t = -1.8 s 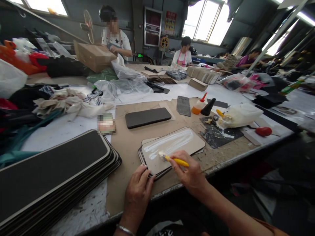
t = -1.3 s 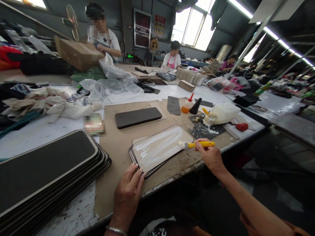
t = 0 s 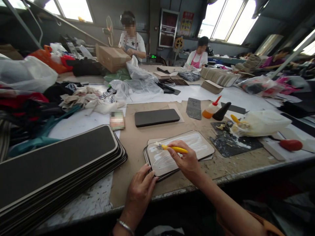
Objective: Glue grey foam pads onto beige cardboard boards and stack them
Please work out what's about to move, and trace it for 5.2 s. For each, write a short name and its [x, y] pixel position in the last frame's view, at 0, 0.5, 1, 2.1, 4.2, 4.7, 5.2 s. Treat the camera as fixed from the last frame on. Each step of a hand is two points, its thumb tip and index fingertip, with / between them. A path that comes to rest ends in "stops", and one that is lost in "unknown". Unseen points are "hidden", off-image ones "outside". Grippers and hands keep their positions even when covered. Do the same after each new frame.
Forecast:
yellow-handled glue brush: [172, 148] [208, 143] [224, 139] [202, 155] [164, 107] [196, 162] [237, 189]
grey foam pad: [157, 116] [157, 116] [157, 116] [157, 116] [153, 105] [171, 148] [185, 193]
right hand: [170, 150]/[168, 149] [207, 142]/[207, 143] [220, 135]/[220, 138] [206, 150]/[204, 151] [165, 109]/[164, 110] [184, 161]/[182, 165] [233, 189]/[228, 187]

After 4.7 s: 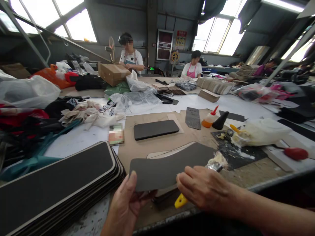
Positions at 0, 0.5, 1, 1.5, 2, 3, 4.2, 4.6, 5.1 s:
yellow-handled glue brush: [198, 183] [246, 211] [248, 222] [215, 153] [210, 154] [214, 153] [219, 165] [218, 163] [210, 155]
grey foam pad: [170, 168] [191, 220] [197, 229] [183, 168] [182, 165] [183, 167] [175, 172] [174, 171] [176, 168]
beige cardboard board: [177, 151] [177, 151] [177, 151] [177, 151] [177, 151] [177, 151] [177, 172] [177, 171] [176, 169]
right hand: [184, 182]/[182, 186] [241, 211]/[235, 208] [234, 217]/[233, 226] [210, 155]/[214, 159] [207, 156]/[211, 159] [211, 155]/[213, 158] [207, 162]/[211, 170] [207, 164]/[212, 169] [205, 156]/[208, 159]

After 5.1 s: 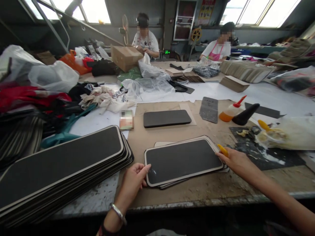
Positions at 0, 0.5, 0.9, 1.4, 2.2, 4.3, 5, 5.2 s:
yellow-handled glue brush: [224, 152] [221, 150] [223, 151] [221, 152] [229, 150] [175, 140] [228, 142] [235, 146]
grey foam pad: [183, 161] [179, 163] [178, 164] [178, 164] [180, 164] [89, 144] stops
beige cardboard board: [183, 161] [179, 164] [178, 164] [179, 164] [180, 165] [89, 145] stops
left hand: [151, 165]/[147, 172] [149, 166]/[144, 173] [150, 166]/[144, 174] [149, 165]/[144, 174] [148, 168]/[145, 175] [136, 199]/[131, 180] [161, 185]/[164, 177] [162, 185]/[166, 178]
right hand: [218, 153]/[221, 156] [212, 154]/[218, 159] [210, 154]/[221, 160] [210, 156]/[219, 161] [217, 152]/[223, 157] [171, 118]/[171, 132] [225, 136]/[226, 140] [230, 143]/[229, 146]

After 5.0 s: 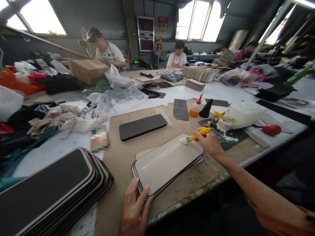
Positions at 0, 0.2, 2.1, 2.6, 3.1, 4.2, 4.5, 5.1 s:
yellow-handled glue brush: [196, 135] [201, 138] [195, 145] [188, 142] [169, 195] [173, 150] [206, 151] [187, 144]
left hand: [147, 197]/[149, 188] [149, 197]/[151, 188] [147, 203]/[150, 195] [147, 203]/[150, 194] [146, 204]/[146, 196] [144, 203]/[147, 197] [144, 204]/[147, 197] [140, 206]/[142, 199]
right hand: [193, 131]/[195, 134] [197, 136]/[197, 139] [195, 144]/[195, 142] [186, 139]/[187, 140] [169, 194]/[164, 194] [173, 150]/[174, 150] [203, 149]/[204, 150] [183, 144]/[183, 144]

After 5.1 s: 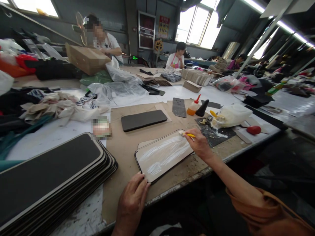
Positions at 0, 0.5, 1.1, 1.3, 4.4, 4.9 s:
yellow-handled glue brush: [188, 134] [196, 151] [197, 149] [161, 159] [168, 109] [203, 163]
grey foam pad: [144, 119] [144, 119] [144, 119] [144, 119] [145, 112] [155, 163]
right hand: [185, 135]/[184, 135] [195, 150]/[195, 150] [192, 149]/[192, 149] [165, 153]/[165, 155] [161, 110]/[160, 113] [193, 163]/[183, 160]

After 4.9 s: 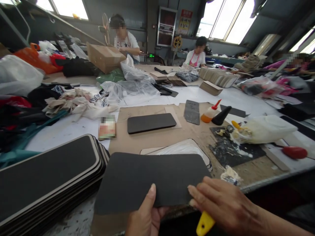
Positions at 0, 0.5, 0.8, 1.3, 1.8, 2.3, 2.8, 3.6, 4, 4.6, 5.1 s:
yellow-handled glue brush: [217, 203] [229, 185] [209, 153] [202, 149] [201, 148] [200, 148] [205, 156] [200, 150] [203, 152] [203, 153] [203, 155]
grey foam pad: [154, 181] [168, 193] [173, 167] [171, 166] [171, 167] [171, 167] [171, 168] [161, 171] [161, 170] [164, 167] [160, 172]
beige cardboard board: [180, 149] [180, 149] [180, 149] [180, 149] [180, 149] [180, 149] [180, 149] [163, 173] [161, 171] [159, 170] [164, 171]
left hand: [154, 182]/[149, 171] [142, 196]/[137, 183] [142, 180]/[138, 187] [145, 180]/[138, 195] [145, 181]/[138, 196] [148, 180]/[137, 195] [142, 187]/[138, 183] [131, 184]/[126, 192] [131, 183]/[126, 191] [128, 183]/[125, 190] [128, 181]/[125, 186]
right hand: [201, 199]/[188, 189] [212, 181]/[212, 188] [202, 153]/[204, 158] [198, 151]/[200, 153] [197, 150]/[200, 153] [197, 150]/[200, 152] [207, 157]/[207, 160] [195, 154]/[198, 158] [192, 155]/[199, 157] [193, 158]/[198, 158] [193, 160]/[199, 159]

